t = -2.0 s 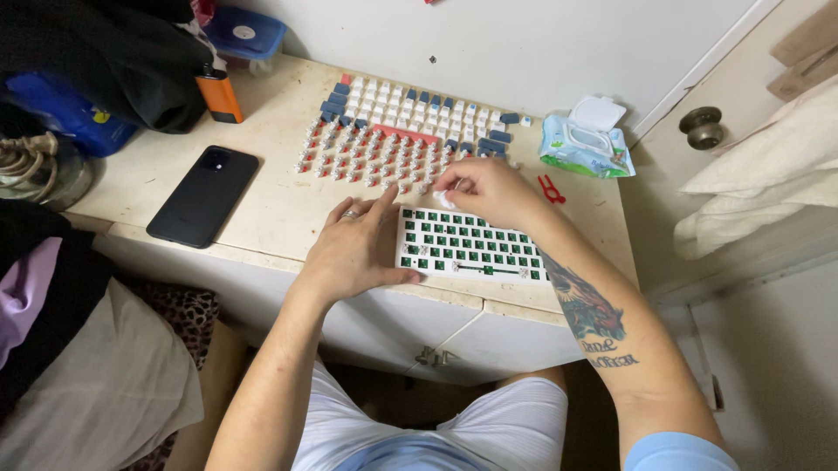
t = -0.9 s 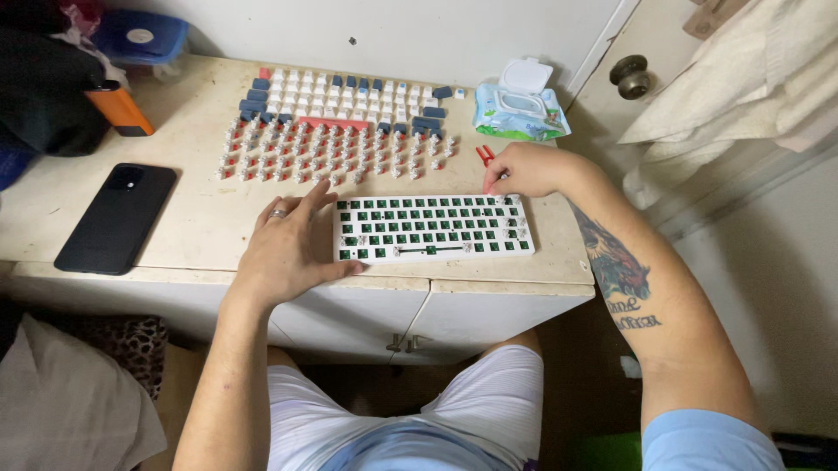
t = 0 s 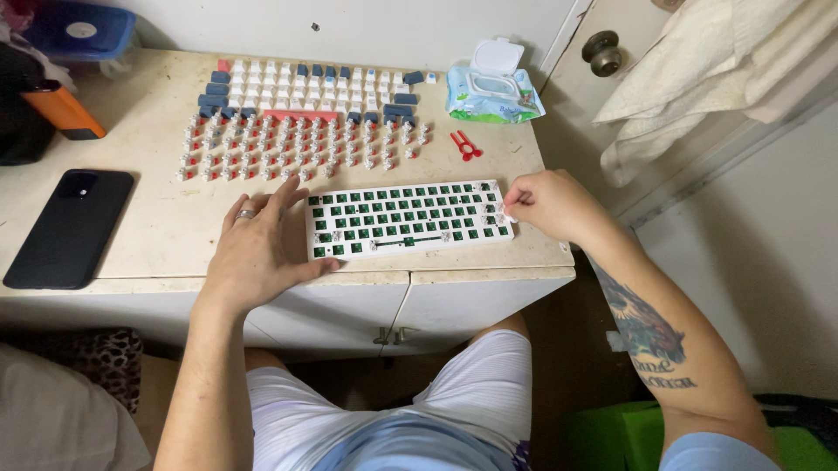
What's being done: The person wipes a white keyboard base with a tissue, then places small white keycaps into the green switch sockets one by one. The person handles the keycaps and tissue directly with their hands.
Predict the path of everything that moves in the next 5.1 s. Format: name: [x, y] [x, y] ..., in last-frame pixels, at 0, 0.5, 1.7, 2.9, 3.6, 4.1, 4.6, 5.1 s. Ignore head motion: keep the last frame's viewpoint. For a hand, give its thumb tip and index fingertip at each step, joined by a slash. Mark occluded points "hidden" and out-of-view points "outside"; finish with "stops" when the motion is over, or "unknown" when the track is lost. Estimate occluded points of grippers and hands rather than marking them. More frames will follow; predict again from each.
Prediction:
crumpled white tissue: [504, 212] [492, 199] [466, 211] [390, 239] [415, 211] [404, 227] [386, 246] [352, 236]
right hand: [510, 211]/[510, 205] [499, 201]/[494, 194] [464, 214]/[458, 206] [398, 235]/[393, 233] [408, 219]/[407, 214] [411, 229]/[404, 225] [392, 250]/[390, 243] [360, 245]/[362, 238]

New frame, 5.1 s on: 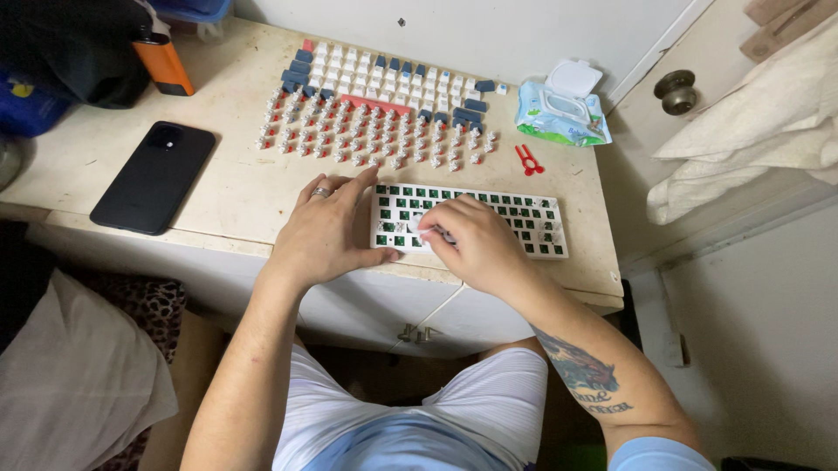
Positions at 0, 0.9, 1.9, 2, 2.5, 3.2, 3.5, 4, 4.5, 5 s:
crumpled white tissue: [419, 226] [408, 242] [529, 256] [517, 233] [500, 229] [492, 231] [502, 229] [527, 244] [585, 241] [560, 263]
right hand: [425, 236]/[427, 230] [415, 268]/[404, 254] [528, 259]/[530, 250] [528, 247]/[522, 236] [514, 244]/[499, 238] [503, 238]/[496, 240] [513, 245]/[502, 241] [528, 268]/[523, 262] [591, 268]/[588, 258] [562, 267]/[565, 255]

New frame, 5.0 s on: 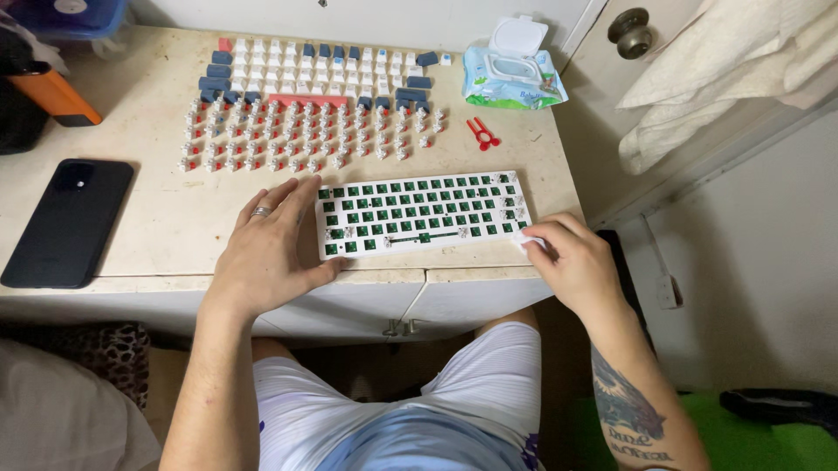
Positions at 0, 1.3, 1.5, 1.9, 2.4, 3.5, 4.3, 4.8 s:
crumpled white tissue: [526, 239] [552, 225] [542, 232] [524, 234] [538, 216] [401, 172] [310, 219] [328, 227]
left hand: [342, 266]/[311, 178] [336, 272]/[310, 178] [335, 272]/[311, 178] [337, 272]/[313, 177] [336, 274]/[311, 179] [335, 276]/[299, 177] [332, 275]/[252, 157] [321, 231]/[317, 220]
right hand: [528, 243]/[530, 230] [558, 226]/[563, 221] [546, 233]/[541, 229] [517, 238]/[519, 232] [538, 220]/[534, 210] [396, 178]/[390, 177] [322, 213]/[311, 216] [339, 214]/[327, 202]

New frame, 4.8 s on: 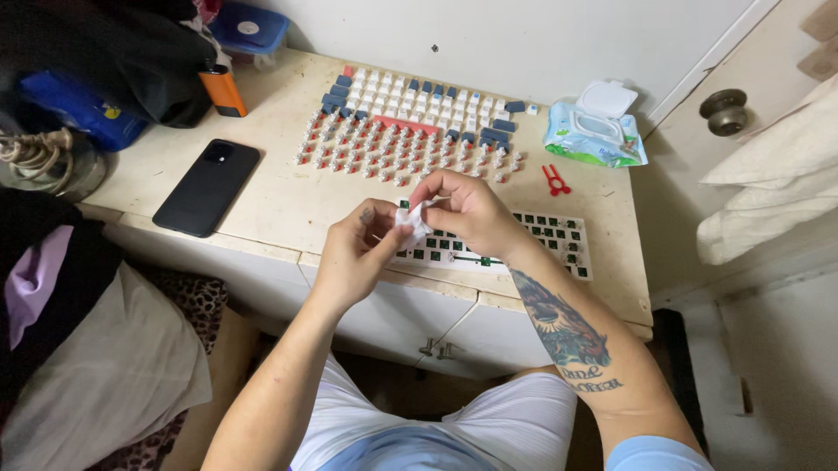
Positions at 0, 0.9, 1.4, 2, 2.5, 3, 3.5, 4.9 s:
crumpled white tissue: [411, 225] [405, 215] [408, 217] [403, 207] [402, 216] [404, 209] [394, 211] [477, 227]
left hand: [405, 227]/[403, 217] [391, 218]/[385, 201] [397, 229]/[392, 201] [398, 217]/[382, 201] [371, 218]/[375, 205] [402, 228]/[394, 197] [391, 221]/[385, 212] [410, 273]/[390, 160]
right hand: [423, 215]/[415, 203] [416, 215]/[416, 203] [424, 201]/[424, 196] [408, 229]/[404, 218] [410, 226]/[404, 214] [412, 218]/[401, 210] [405, 223]/[406, 201] [482, 231]/[478, 226]

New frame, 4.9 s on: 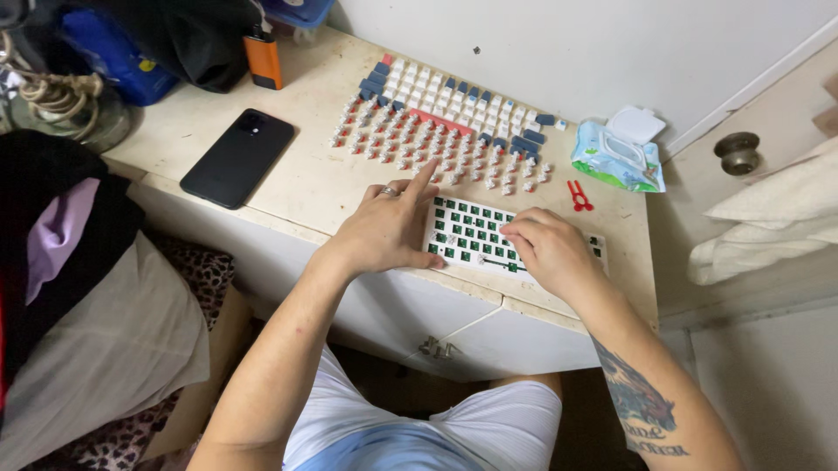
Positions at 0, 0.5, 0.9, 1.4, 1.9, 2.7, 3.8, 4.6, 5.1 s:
crumpled white tissue: [508, 233] [528, 268] [582, 251] [608, 191] [612, 157] hidden [600, 177] stops
left hand: [437, 272]/[430, 157] [442, 268]/[445, 167] [464, 265]/[463, 175] [557, 222]/[573, 173] [610, 168]/[622, 150] [595, 176]/[592, 173] [376, 167]/[349, 111] [259, 167]/[198, 111] [255, 165]/[188, 102]
right hand: [510, 237]/[506, 232] [535, 273]/[530, 265] [590, 254]/[586, 242] [611, 199]/[621, 172] [612, 156]/[623, 146] [632, 174]/[642, 158] [392, 197]/[389, 146] [282, 192]/[278, 155] [281, 191]/[276, 156]

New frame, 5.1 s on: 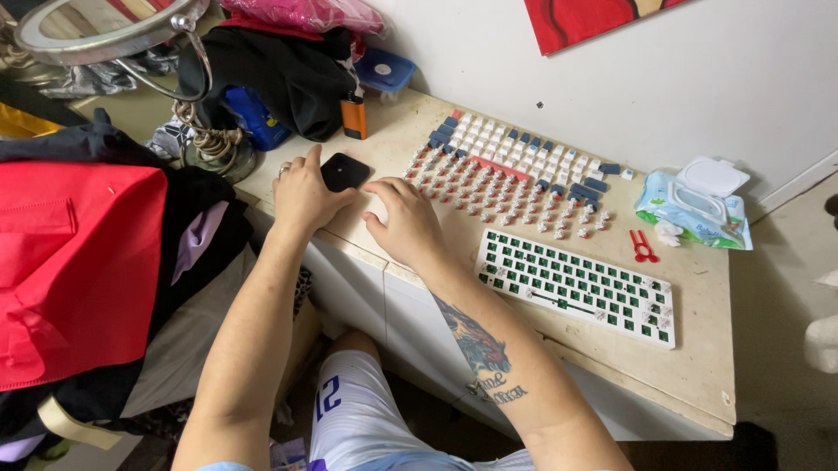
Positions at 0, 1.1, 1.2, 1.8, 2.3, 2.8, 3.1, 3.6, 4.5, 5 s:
small white and red key switch: [424, 148] [424, 148] [424, 148] hidden hidden [478, 122] [505, 167] [518, 222] [518, 240] [515, 244]
left hand: [353, 196]/[314, 147] [491, 205]/[486, 199] [478, 191]/[473, 188] [431, 124]/[428, 124] [438, 131]/[427, 132] [468, 116]/[465, 123] [497, 166]/[503, 172] [512, 238]/[510, 211] [512, 297]/[508, 220] [514, 301]/[508, 224]
right hand: [367, 216]/[367, 188] [521, 226]/[527, 199] [503, 220]/[507, 191] [455, 142]/[456, 130] [457, 138]/[455, 128] [476, 135]/[480, 109] [513, 170]/[513, 160] [530, 223]/[526, 216] [524, 233]/[524, 226] [517, 236]/[518, 231]

